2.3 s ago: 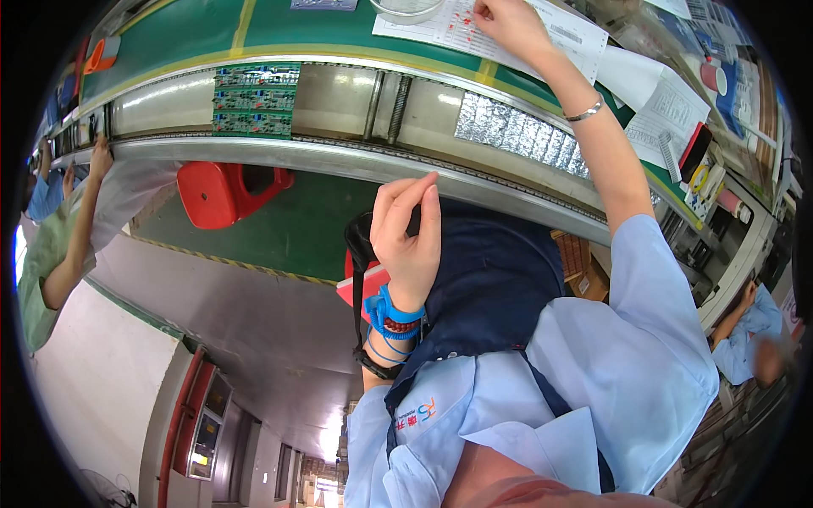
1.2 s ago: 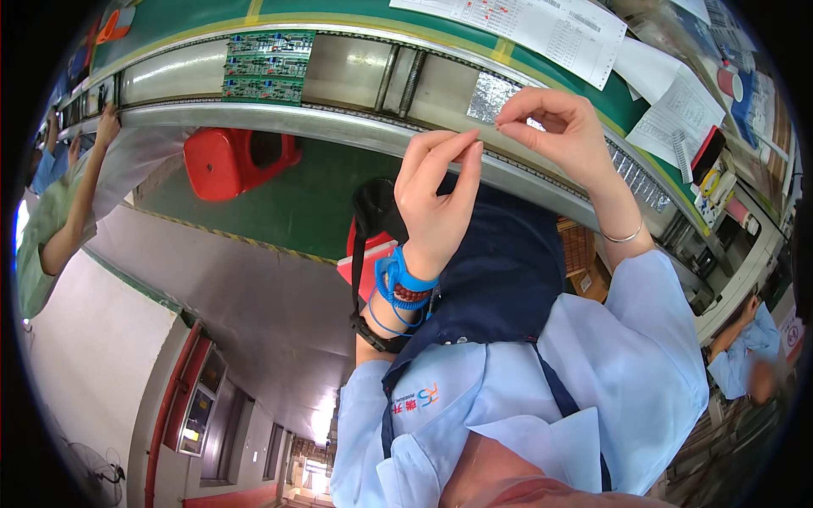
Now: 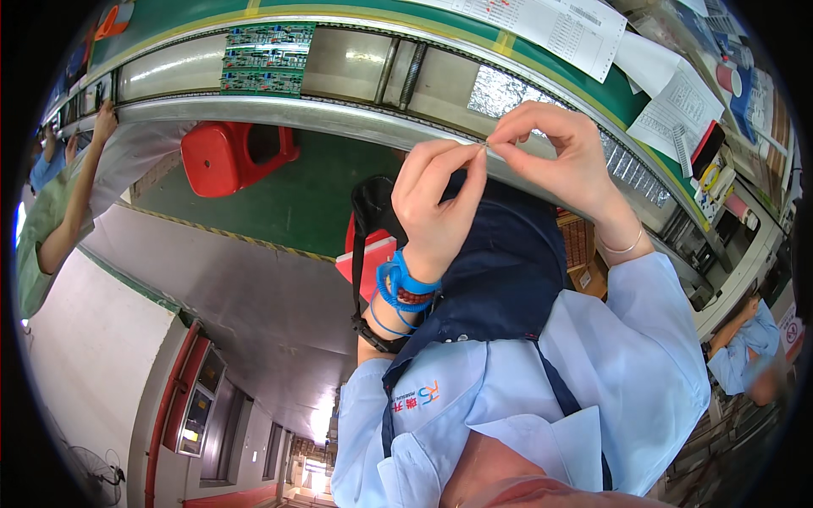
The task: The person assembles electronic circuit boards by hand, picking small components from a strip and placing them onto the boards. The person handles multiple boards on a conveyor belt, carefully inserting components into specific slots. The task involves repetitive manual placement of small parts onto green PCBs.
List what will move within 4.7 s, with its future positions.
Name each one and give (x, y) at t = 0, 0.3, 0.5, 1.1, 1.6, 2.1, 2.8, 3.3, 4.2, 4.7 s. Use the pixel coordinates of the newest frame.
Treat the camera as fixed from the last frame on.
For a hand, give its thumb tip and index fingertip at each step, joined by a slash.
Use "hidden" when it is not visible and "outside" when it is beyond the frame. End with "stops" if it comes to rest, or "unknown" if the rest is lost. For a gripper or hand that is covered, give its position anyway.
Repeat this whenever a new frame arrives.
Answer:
small red component with wire leads: (485, 145) (492, 146) (497, 149) (494, 156) (497, 160) (514, 9) hidden hidden hidden hidden
small red component with wire leads: hidden hidden hidden hidden hidden hidden outside (475, 108) (473, 127) (475, 129)
left hand: (478, 157)/(475, 146) (479, 159)/(481, 146) (481, 161)/(484, 151) (483, 166)/(482, 153) (486, 168)/(485, 156) (453, 139)/(458, 129) (453, 138)/(452, 124) (462, 124)/(455, 107) (468, 139)/(460, 130) (466, 140)/(463, 126)
right hand: (504, 149)/(497, 141) (509, 148)/(503, 143) (510, 154)/(503, 148) (505, 155)/(501, 150) (509, 159)/(506, 154) (521, 15)/(522, 13) (533, 1)/(534, 2) (490, 113)/(484, 105) (487, 127)/(483, 122) (487, 129)/(483, 129)

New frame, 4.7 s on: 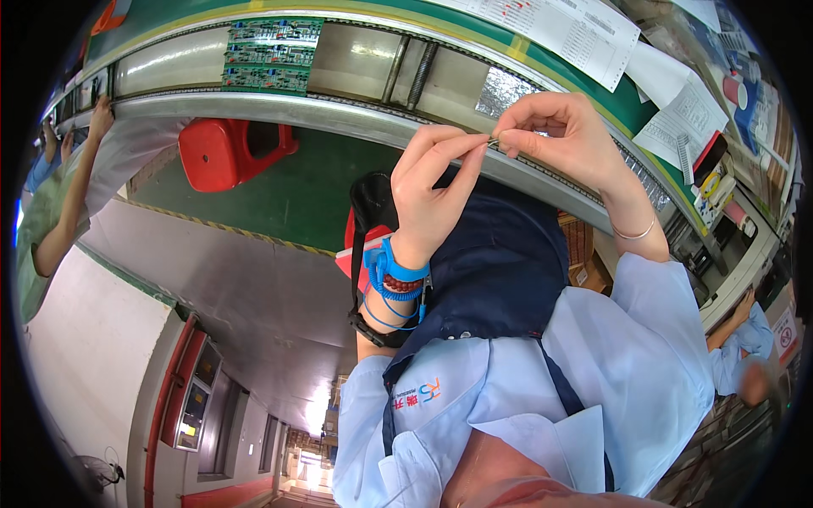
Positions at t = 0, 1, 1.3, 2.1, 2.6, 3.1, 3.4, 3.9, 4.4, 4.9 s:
small red component with wire leads: (492, 138) (507, 167) (510, 174) hidden hidden hidden hidden hidden hidden hidden
small red component with wire leads: hidden hidden hidden hidden (516, 37) (493, 135) (493, 140) (490, 145) (496, 147) (503, 159)
left hand: (481, 148)/(481, 136) (494, 176)/(497, 164) (497, 181)/(501, 171) (481, 158)/(480, 147) (468, 154)/(467, 142) (487, 149)/(479, 137) (488, 151)/(481, 141) (486, 157)/(480, 150) (482, 158)/(481, 144) (490, 171)/(489, 162)
right hand: (504, 140)/(499, 139) (519, 165)/(517, 165) (522, 171)/(521, 171) outside (524, 47)/(520, 39) (506, 139)/(501, 129) (505, 151)/(502, 139) (500, 155)/(499, 146) (507, 155)/(505, 144) (511, 165)/(507, 157)

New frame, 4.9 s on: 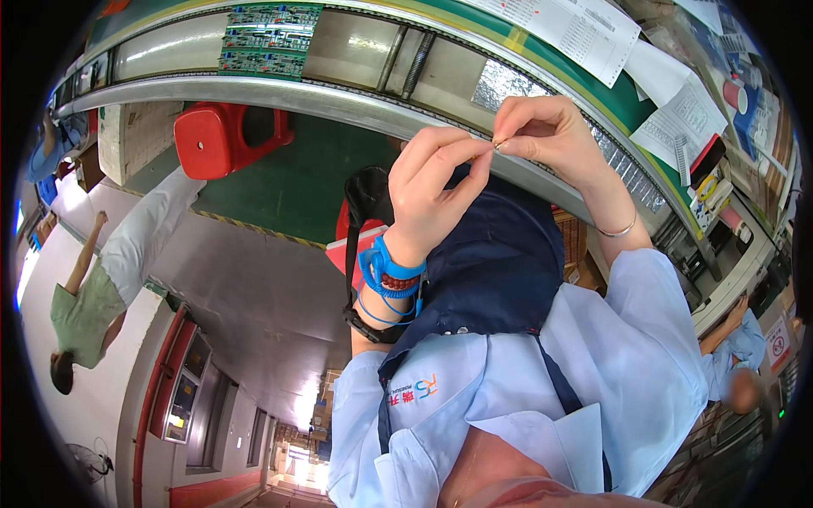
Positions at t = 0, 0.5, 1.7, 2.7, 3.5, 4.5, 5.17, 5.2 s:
small red component with wire leads: (495, 145) (500, 154) (536, 15) hidden hidden hidden hidden hidden
small red component with wire leads: hidden hidden hidden outside (485, 117) (478, 130) stops
left hand: (482, 157)/(481, 146) (487, 162)/(487, 152) (473, 144)/(471, 127) (458, 137)/(457, 126) (477, 127)/(472, 116) (470, 143)/(463, 134) (478, 148)/(469, 141) (479, 149)/(470, 142)
right hand: (503, 151)/(500, 143) (509, 158)/(504, 152) (541, 23)/(545, 16) outside (495, 123)/(487, 103) (492, 138)/(489, 127) (495, 143)/(493, 135) (495, 144)/(493, 136)

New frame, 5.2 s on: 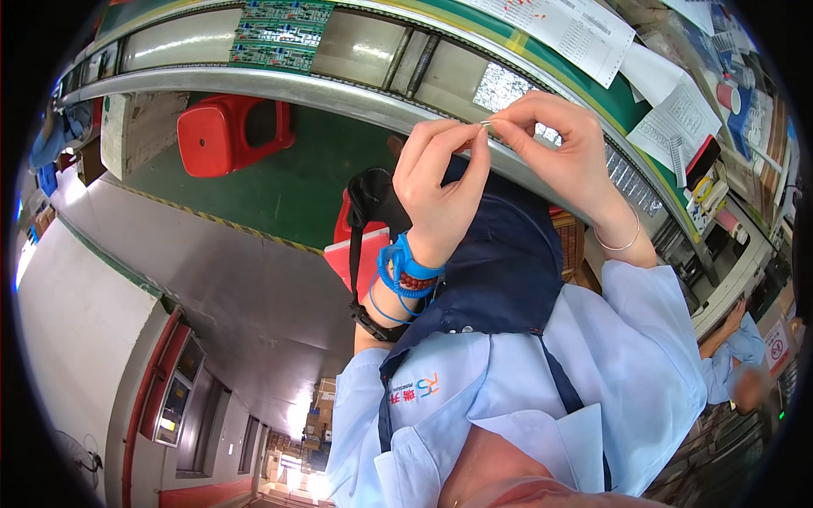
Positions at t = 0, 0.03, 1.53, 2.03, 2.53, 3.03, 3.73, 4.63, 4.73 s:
small red component with wire leads: (486, 122) (487, 122) (497, 145) (501, 148) (534, 9) hidden hidden hidden hidden
small red component with wire leads: hidden hidden hidden hidden hidden outside (478, 109) (481, 121) (481, 121)
left hand: (484, 136)/(476, 127) (484, 136)/(477, 128) (484, 155)/(487, 143) (489, 161)/(490, 148) (466, 130)/(471, 115) (458, 125)/(458, 109) (467, 119)/(463, 103) (472, 135)/(469, 126) (468, 130)/(466, 124)
right hand: (500, 130)/(499, 123) (500, 131)/(498, 123) (512, 146)/(514, 142) (516, 147)/(515, 142) (541, 15)/(542, 9) outside (491, 111)/(497, 95) (496, 120)/(508, 110) (495, 121)/(508, 112)

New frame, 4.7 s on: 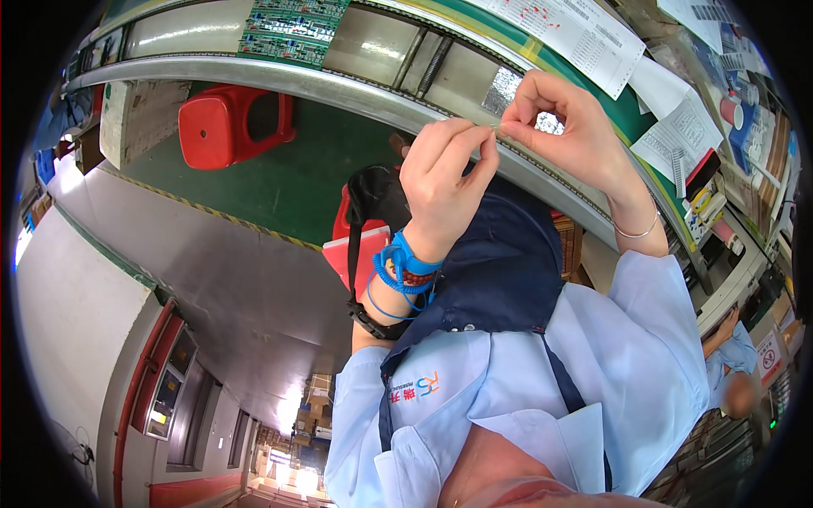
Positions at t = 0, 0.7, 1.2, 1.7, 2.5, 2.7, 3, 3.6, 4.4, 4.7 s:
small red component with wire leads: (497, 128) (555, 32) (536, 11) hidden hidden hidden hidden hidden hidden hidden
small red component with wire leads: hidden hidden hidden hidden outside (538, 9) (533, 11) (484, 107) (475, 114) (547, 21)
left hand: (482, 136)/(483, 130) (472, 135)/(475, 124) (469, 134)/(470, 124) (466, 135)/(469, 122) (471, 130)/(473, 122) (469, 130)/(470, 120) (467, 133)/(470, 122) (479, 119)/(474, 107) (478, 129)/(476, 121) (478, 131)/(478, 121)
right hand: (511, 129)/(524, 121) (557, 38)/(555, 34) (542, 16)/(543, 12) (526, 1)/(528, 0) (539, 3)/(537, 2) (548, 12)/(542, 9) (548, 12)/(542, 14) (493, 98)/(488, 99) (485, 114)/(479, 112) (548, 27)/(550, 23)

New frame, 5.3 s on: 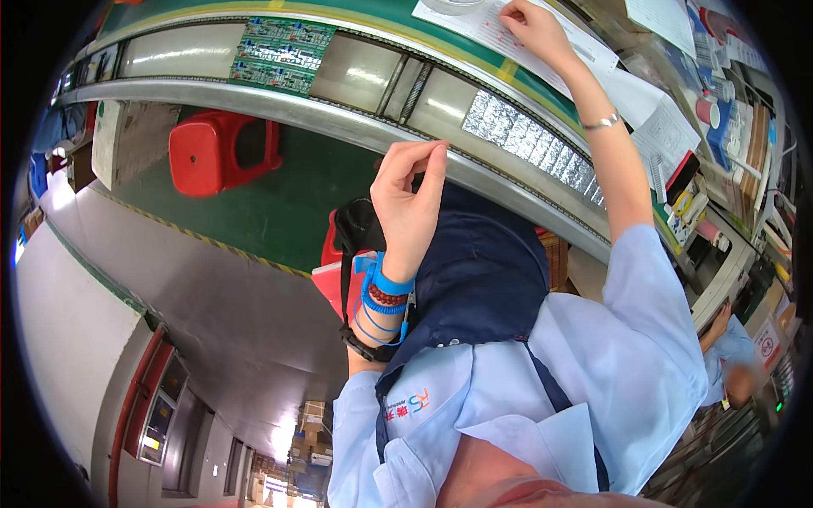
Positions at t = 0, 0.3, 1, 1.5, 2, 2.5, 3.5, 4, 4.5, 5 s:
small red component with wire leads: (500, 15) (461, 117) (461, 143) (462, 138) (460, 144) (461, 146) (537, 29) hidden hidden hidden
left hand: (439, 151)/(442, 143) (445, 142)/(442, 126) (456, 152)/(446, 145) (453, 154)/(444, 144) (455, 156)/(446, 149) (458, 159)/(449, 154) (424, 171)/(420, 152) (362, 198)/(354, 188) (237, 244)/(236, 240) (160, 291)/(160, 286)
right hand: (502, 21)/(507, 19) (471, 108)/(464, 101) (474, 147)/(468, 136) (476, 144)/(470, 137) (471, 147)/(464, 140) (472, 149)/(467, 142) (539, 32)/(538, 28) (558, 34)/(558, 24) (348, 34)/(352, 16) (163, 247)/(161, 249)

